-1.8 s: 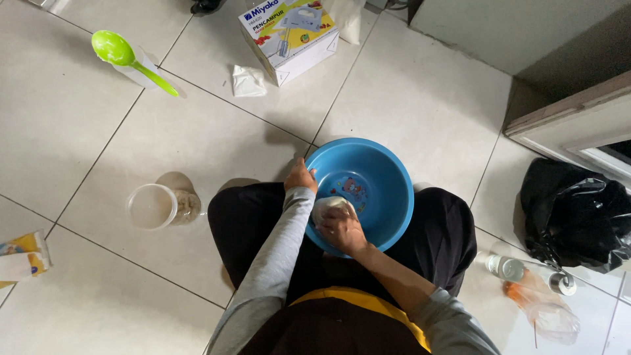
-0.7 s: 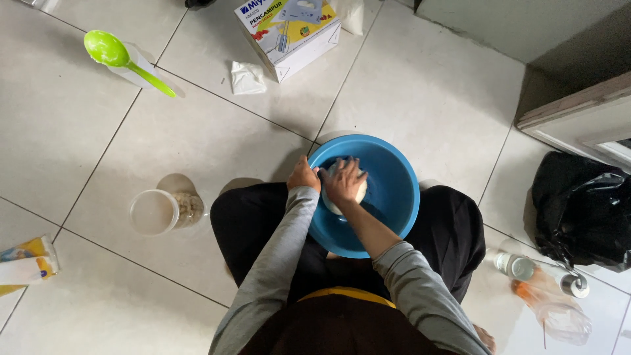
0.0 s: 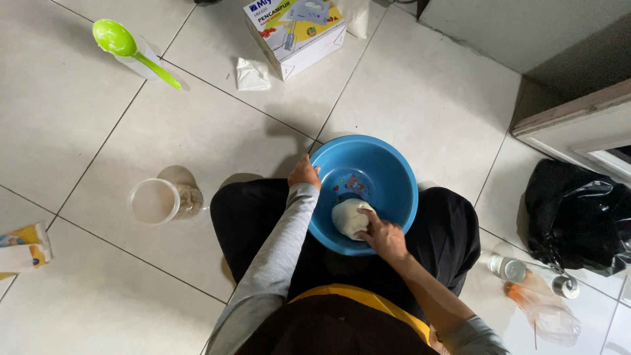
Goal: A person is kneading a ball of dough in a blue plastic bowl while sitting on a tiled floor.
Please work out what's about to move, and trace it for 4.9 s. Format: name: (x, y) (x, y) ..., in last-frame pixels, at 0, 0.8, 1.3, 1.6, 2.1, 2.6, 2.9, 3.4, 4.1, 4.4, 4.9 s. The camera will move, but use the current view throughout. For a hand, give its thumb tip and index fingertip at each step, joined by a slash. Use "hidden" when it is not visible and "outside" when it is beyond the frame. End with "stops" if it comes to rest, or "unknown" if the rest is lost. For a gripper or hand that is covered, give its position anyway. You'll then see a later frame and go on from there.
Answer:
white dough ball: (352, 218) (341, 188) (353, 214) (364, 194) (341, 182) (338, 205) (359, 206) (340, 190) (361, 207) (350, 184) (339, 199)
right hand: (357, 236)/(358, 209) (318, 175)/(322, 175) (356, 239)/(359, 223) (385, 189)/(384, 180) (328, 168)/(329, 166) (327, 221)/(333, 222) (364, 208)/(382, 196) (319, 171)/(334, 167) (369, 212)/(378, 204) (352, 168)/(368, 156) (320, 217)/(317, 210)

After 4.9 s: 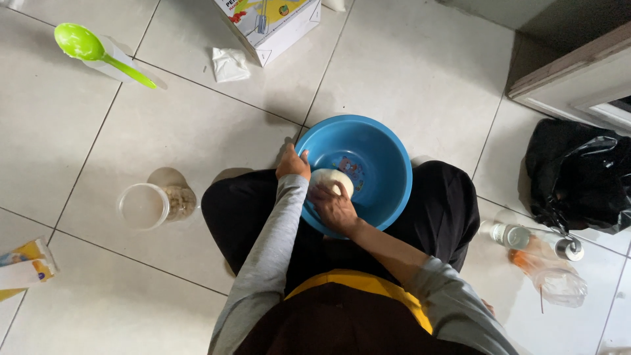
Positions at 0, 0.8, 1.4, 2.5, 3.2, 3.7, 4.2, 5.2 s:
white dough ball: (331, 186) (342, 169) (334, 194) (337, 182) (359, 183) (338, 172) (355, 198) (339, 186)
right hand: (313, 206)/(310, 200) (343, 149)/(357, 137) (325, 215)/(323, 210) (313, 183)/(311, 174) (375, 177)/(375, 171) (308, 167)/(309, 164) (353, 219)/(354, 204) (305, 199)/(307, 192)

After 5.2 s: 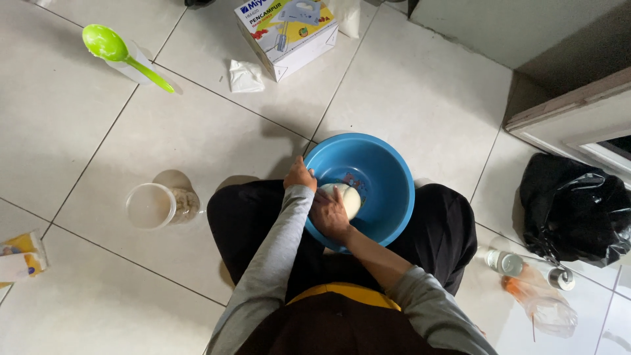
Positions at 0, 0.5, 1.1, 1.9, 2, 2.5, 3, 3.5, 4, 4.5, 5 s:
white dough ball: (341, 201) (366, 204) (349, 187) (366, 192) (360, 186) (340, 202) (360, 206) (364, 185) (350, 191) (337, 190) (338, 199)
right hand: (307, 211)/(309, 205) (371, 205)/(383, 203) (318, 177)/(327, 164) (372, 183)/(379, 171) (365, 170)/(373, 162) (317, 215)/(319, 206) (366, 204)/(378, 204) (370, 187)/(382, 187) (359, 200)/(359, 196) (334, 168)/(331, 164) (336, 194)/(344, 180)

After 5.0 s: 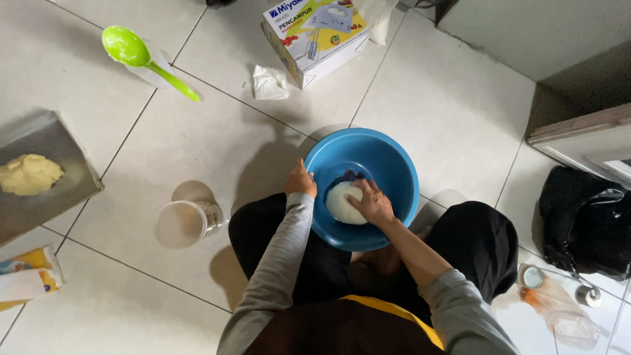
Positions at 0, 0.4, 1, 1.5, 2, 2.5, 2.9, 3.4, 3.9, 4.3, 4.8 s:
white dough ball: (347, 202) (342, 195) (341, 205) (349, 205) (337, 224) (344, 187) (351, 216) (342, 187) (363, 208) (344, 204) (358, 212)
blue plastic bowl: (359, 189) (362, 188) (360, 190) (355, 205) (354, 206) (360, 200) stops
left hand: (310, 172)/(299, 160) (312, 172)/(300, 159) (312, 175)/(300, 161) (313, 182)/(306, 166) (316, 165)/(318, 151) (318, 174)/(314, 156) (317, 174)/(310, 155) (318, 172)/(309, 157) (320, 172)/(312, 157) stops
right hand: (345, 197)/(353, 182) (321, 184)/(326, 174) (325, 197)/(331, 186) (343, 186)/(348, 183) (331, 246)/(327, 233) (332, 179)/(343, 165) (350, 243)/(349, 223) (325, 185)/(335, 168) (366, 209)/(380, 203) (322, 200)/(324, 181) (359, 206)/(368, 195)

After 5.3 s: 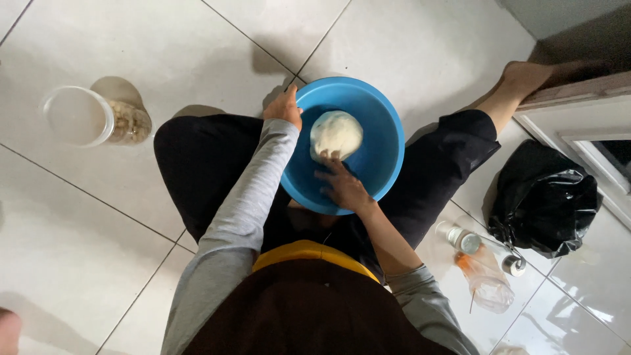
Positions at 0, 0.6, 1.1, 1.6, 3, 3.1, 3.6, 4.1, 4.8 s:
white dough ball: (336, 136) (323, 142) (327, 170) (326, 143) (341, 167) (348, 159) (340, 146) (326, 139) (343, 141)
blue plastic bowl: (339, 145) (342, 145) (342, 144) (343, 144) (343, 147) (343, 144) (348, 140) stops
left hand: (299, 108)/(292, 89) (334, 77)/(315, 87) (330, 77)/(313, 87) (327, 77)/(309, 87) (324, 84)/(305, 89) (322, 85)/(302, 87) (315, 90)/(295, 92) (322, 71)/(305, 78) (326, 64)/(306, 72)
right hand: (321, 179)/(319, 166) (320, 118)/(322, 108) (323, 187)/(339, 176) (308, 132)/(317, 115) (338, 165)/(350, 151) (351, 155)/(365, 144) (328, 173)/(334, 168) (328, 116)/(335, 111) (349, 115)/(355, 103)

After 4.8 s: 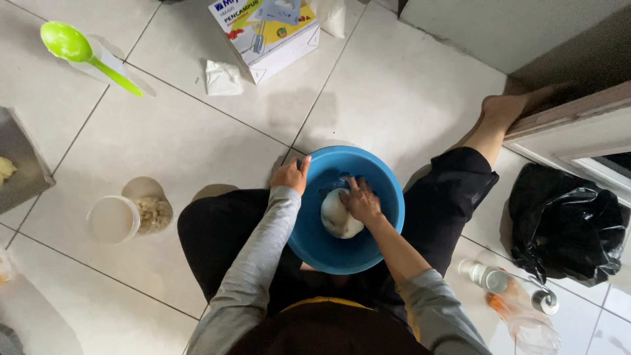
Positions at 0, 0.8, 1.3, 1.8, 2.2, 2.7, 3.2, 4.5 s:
white dough ball: (341, 214) (337, 231) (344, 187) (331, 202) (318, 206) (340, 226) (336, 198) (336, 197)
right hand: (342, 191)/(346, 179) (330, 233)/(343, 208) (344, 197)/(354, 185) (358, 188)/(356, 187) (306, 198)/(309, 182) (341, 229)/(351, 206) (329, 171)/(341, 171) (325, 175)/(338, 168)

